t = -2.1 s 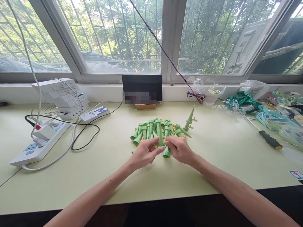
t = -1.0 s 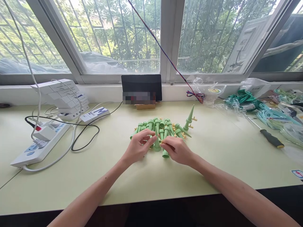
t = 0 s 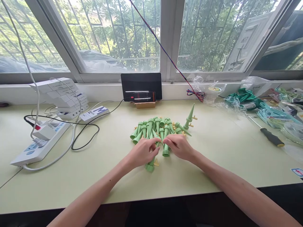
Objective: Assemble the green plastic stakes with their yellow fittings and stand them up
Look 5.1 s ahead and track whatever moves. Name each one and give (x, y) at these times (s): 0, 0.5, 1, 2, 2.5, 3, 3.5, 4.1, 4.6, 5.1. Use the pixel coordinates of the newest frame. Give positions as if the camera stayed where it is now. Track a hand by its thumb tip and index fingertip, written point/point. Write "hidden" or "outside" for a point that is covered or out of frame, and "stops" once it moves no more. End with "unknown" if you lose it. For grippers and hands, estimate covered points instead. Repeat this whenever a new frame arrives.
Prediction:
small yellow fitting: hidden hidden hidden hidden (164, 135) (160, 138) (159, 139) (161, 139) stops
left hand: (159, 148)/(163, 145) (158, 146)/(160, 145) (158, 145)/(155, 150) (156, 145)/(156, 149) (158, 142)/(158, 142) (160, 141)/(160, 142) (161, 140)/(158, 144) (160, 140)/(160, 141) (159, 140)/(160, 145) (160, 140)/(159, 147)
right hand: (165, 139)/(171, 148) (165, 139)/(172, 148) (165, 139)/(172, 148) (165, 138)/(168, 146) (166, 137)/(165, 140) (165, 139)/(159, 140) (162, 143)/(158, 142) (164, 139)/(162, 140) stops

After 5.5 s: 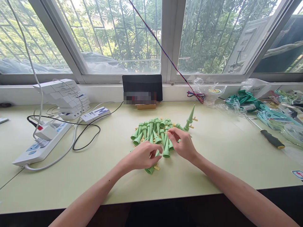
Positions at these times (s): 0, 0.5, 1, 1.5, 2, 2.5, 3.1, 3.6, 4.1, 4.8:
green plastic stake: (151, 167) (151, 167) (154, 161) (155, 162) (156, 153) (155, 139) (155, 140) stops
small yellow fitting: (167, 132) (166, 132) (166, 133) (165, 134) (166, 134) (166, 133) (165, 134) (164, 137) stops
left hand: (159, 156)/(161, 158) (157, 153)/(160, 155) (162, 181)/(157, 165) (159, 178)/(157, 165) (162, 158)/(161, 158) (161, 141)/(159, 137) (161, 143)/(159, 136) (161, 144)/(160, 136) stops
right hand: (169, 134)/(168, 135) (168, 135)/(166, 136) (168, 136)/(166, 136) (167, 136)/(166, 137) (167, 136)/(166, 137) (168, 135)/(166, 136) (168, 136)/(166, 135) (166, 138)/(164, 138) (165, 139)/(164, 139) (164, 140)/(164, 141)

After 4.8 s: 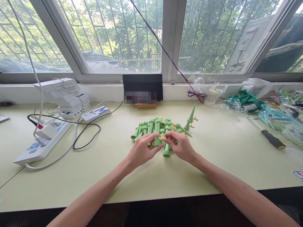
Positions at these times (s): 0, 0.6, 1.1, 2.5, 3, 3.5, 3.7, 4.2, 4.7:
green plastic stake: (156, 141) (157, 142) (156, 141) (156, 135) stops
left hand: (162, 145)/(161, 137) (162, 145)/(162, 138) (161, 143)/(162, 138) (163, 140)/(163, 142) (162, 140)/(161, 145) stops

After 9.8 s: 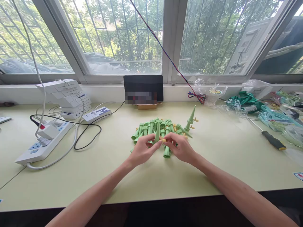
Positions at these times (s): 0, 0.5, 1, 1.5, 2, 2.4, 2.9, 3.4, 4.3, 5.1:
left hand: (163, 142)/(162, 145) (163, 143)/(161, 146) (164, 142)/(161, 145) (163, 143)/(158, 148) (163, 143)/(160, 147) (164, 142)/(161, 146) (163, 143)/(162, 146) (164, 143)/(161, 147) (163, 141)/(163, 132) (158, 134)/(162, 140)

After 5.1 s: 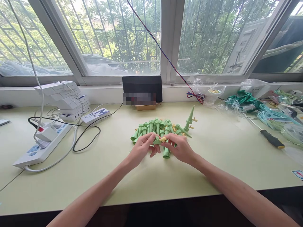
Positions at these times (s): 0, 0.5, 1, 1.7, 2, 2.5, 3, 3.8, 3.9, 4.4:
green plastic stake: (157, 141) (160, 144) (159, 143) (163, 144) (177, 128) (201, 95) (195, 106) stops
small yellow fitting: (163, 139) (164, 139) (163, 140) hidden hidden hidden (199, 109) (199, 112) stops
left hand: (156, 135)/(161, 141) (157, 134)/(159, 144) (156, 134)/(161, 145) (157, 135)/(162, 146) (159, 137)/(165, 147) (160, 138)/(165, 149) (160, 138)/(165, 149) (163, 141)/(164, 152) (167, 146)/(163, 155) (167, 151)/(164, 157)
right hand: (162, 143)/(162, 143) (164, 142)/(169, 151) (164, 142)/(173, 151) (165, 145)/(155, 142) (176, 132)/(173, 130) (200, 94)/(200, 96) (193, 107)/(194, 108) (174, 124)/(174, 124) (175, 125)/(174, 125) (177, 132)/(175, 130)

